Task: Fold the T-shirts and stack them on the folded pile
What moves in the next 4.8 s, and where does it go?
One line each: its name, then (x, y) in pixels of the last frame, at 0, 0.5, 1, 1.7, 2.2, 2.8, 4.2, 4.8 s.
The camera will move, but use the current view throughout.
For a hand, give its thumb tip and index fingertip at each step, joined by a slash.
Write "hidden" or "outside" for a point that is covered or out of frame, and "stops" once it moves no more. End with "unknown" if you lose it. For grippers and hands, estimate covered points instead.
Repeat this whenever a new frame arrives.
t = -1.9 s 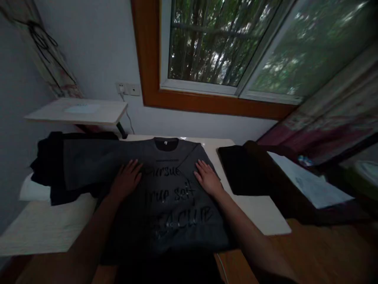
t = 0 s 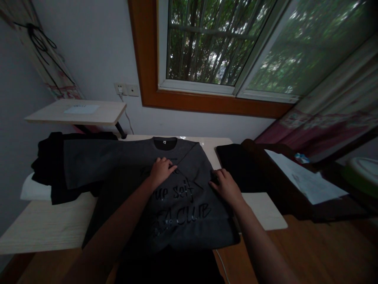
left hand: (175, 167)/(172, 167) (175, 160)/(176, 157) (174, 161)/(175, 155) (175, 163)/(179, 161) (178, 166)/(181, 162) (180, 170)/(180, 160) (141, 158)/(137, 150) (128, 181)/(130, 176)
right hand: (212, 182)/(212, 174) (217, 180)/(218, 175) (215, 180)/(217, 181) (205, 186)/(202, 185) (194, 169)/(192, 163) (189, 154)/(192, 147) (195, 162)/(196, 155) (195, 162)/(196, 155)

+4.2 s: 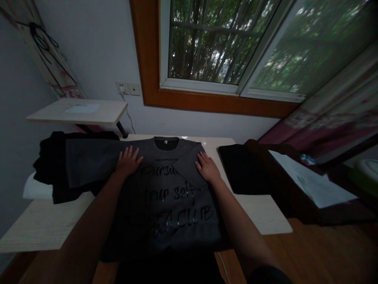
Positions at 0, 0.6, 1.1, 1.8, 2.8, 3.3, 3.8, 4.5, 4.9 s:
left hand: (142, 158)/(138, 149) (129, 182)/(131, 176) (81, 173)/(66, 157) (149, 180)/(158, 166) (114, 188)/(116, 177) (114, 188)/(118, 178) (114, 188)/(118, 178) (115, 186)/(120, 176) (147, 161)/(144, 154)
right hand: (196, 163)/(198, 155) (197, 163)/(198, 155) (197, 163)/(198, 155) (197, 163)/(198, 155) (160, 158)/(163, 153) (164, 157)/(165, 156) (146, 177)/(146, 170) (171, 166)/(167, 167) (190, 160)/(190, 154)

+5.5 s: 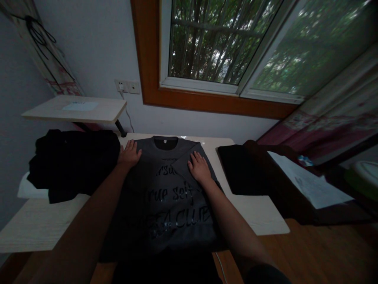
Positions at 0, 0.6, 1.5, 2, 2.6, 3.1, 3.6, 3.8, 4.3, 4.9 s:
dark gray printed T-shirt: (165, 201) (165, 201) (166, 196) (166, 198) (166, 198) (167, 192) (168, 185) (168, 183) (168, 182) (167, 186)
left hand: (140, 150)/(137, 142) (139, 156)/(137, 149) (139, 151)/(140, 147) (133, 169)/(133, 162) (124, 159)/(121, 152) (127, 152)/(126, 145) (130, 144)/(131, 140) (130, 142)/(132, 137) (140, 152)/(144, 146) (141, 175)/(146, 167)
right hand: (189, 162)/(191, 154) (190, 161)/(194, 153) (191, 156)/(195, 149) (201, 162)/(204, 156) (208, 162)/(211, 161) (208, 156)/(210, 157) (206, 148)/(208, 149) (205, 147)/(207, 148) (204, 149)/(207, 145) (199, 166)/(196, 161)

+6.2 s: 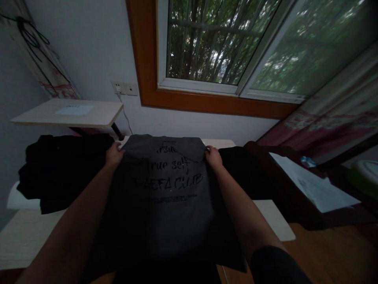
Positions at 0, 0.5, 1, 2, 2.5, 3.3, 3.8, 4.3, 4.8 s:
dark gray printed T-shirt: (166, 186) (166, 187) (166, 184) (166, 182) (167, 181) (167, 178) (166, 180) stops
left hand: (124, 150)/(121, 145) (127, 154)/(128, 152) (127, 149)/(129, 146) (127, 146)/(129, 145) (128, 149)/(129, 147) (129, 147)/(129, 142) (120, 169)/(117, 156) (103, 194)/(98, 182) (102, 205)/(96, 192)
right hand: (207, 152)/(207, 148) (206, 155)/(205, 151) (205, 149)/(204, 147) (206, 148)/(204, 147) (204, 150)/(204, 147) (203, 145)/(203, 143) (210, 166)/(212, 158) (218, 176)/(220, 168) (220, 187)/(222, 176)

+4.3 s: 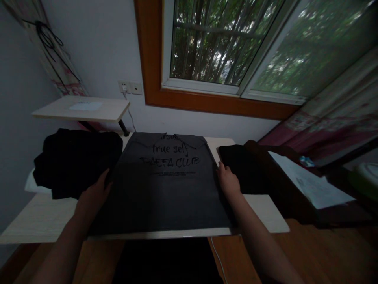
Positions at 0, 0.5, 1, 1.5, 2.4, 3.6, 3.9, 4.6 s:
left hand: (111, 182)/(106, 172) (110, 192)/(105, 181) (126, 192)/(123, 174) (113, 189)/(105, 176) (164, 161)/(164, 153) (127, 173)/(130, 164) stops
right hand: (218, 171)/(220, 164) (219, 180)/(221, 171) (220, 181)/(221, 173) (221, 181)/(222, 173) (167, 163)/(169, 154) (211, 171)/(210, 165) stops

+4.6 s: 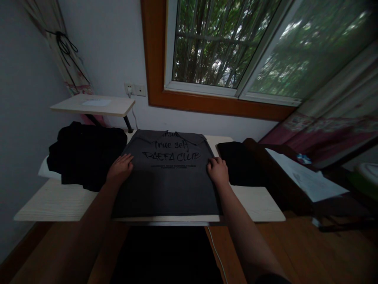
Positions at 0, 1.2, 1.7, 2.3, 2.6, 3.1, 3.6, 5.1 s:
dark gray printed T-shirt: (169, 169) (169, 169) (169, 169) (169, 170) (169, 170) (169, 170) (169, 171) (169, 178)
left hand: (131, 163)/(134, 157) (129, 168)/(134, 161) (130, 167)/(133, 161) (125, 167)/(127, 160) (121, 168)/(119, 161) (123, 169)/(122, 162) (119, 173)/(114, 168) (122, 171)/(120, 160)
right hand: (210, 163)/(210, 160) (212, 167)/(211, 163) (213, 167)/(211, 163) (215, 168)/(215, 162) (217, 168)/(219, 161) (217, 170)/(219, 164) (219, 172)/(221, 166) (217, 168)/(217, 160)

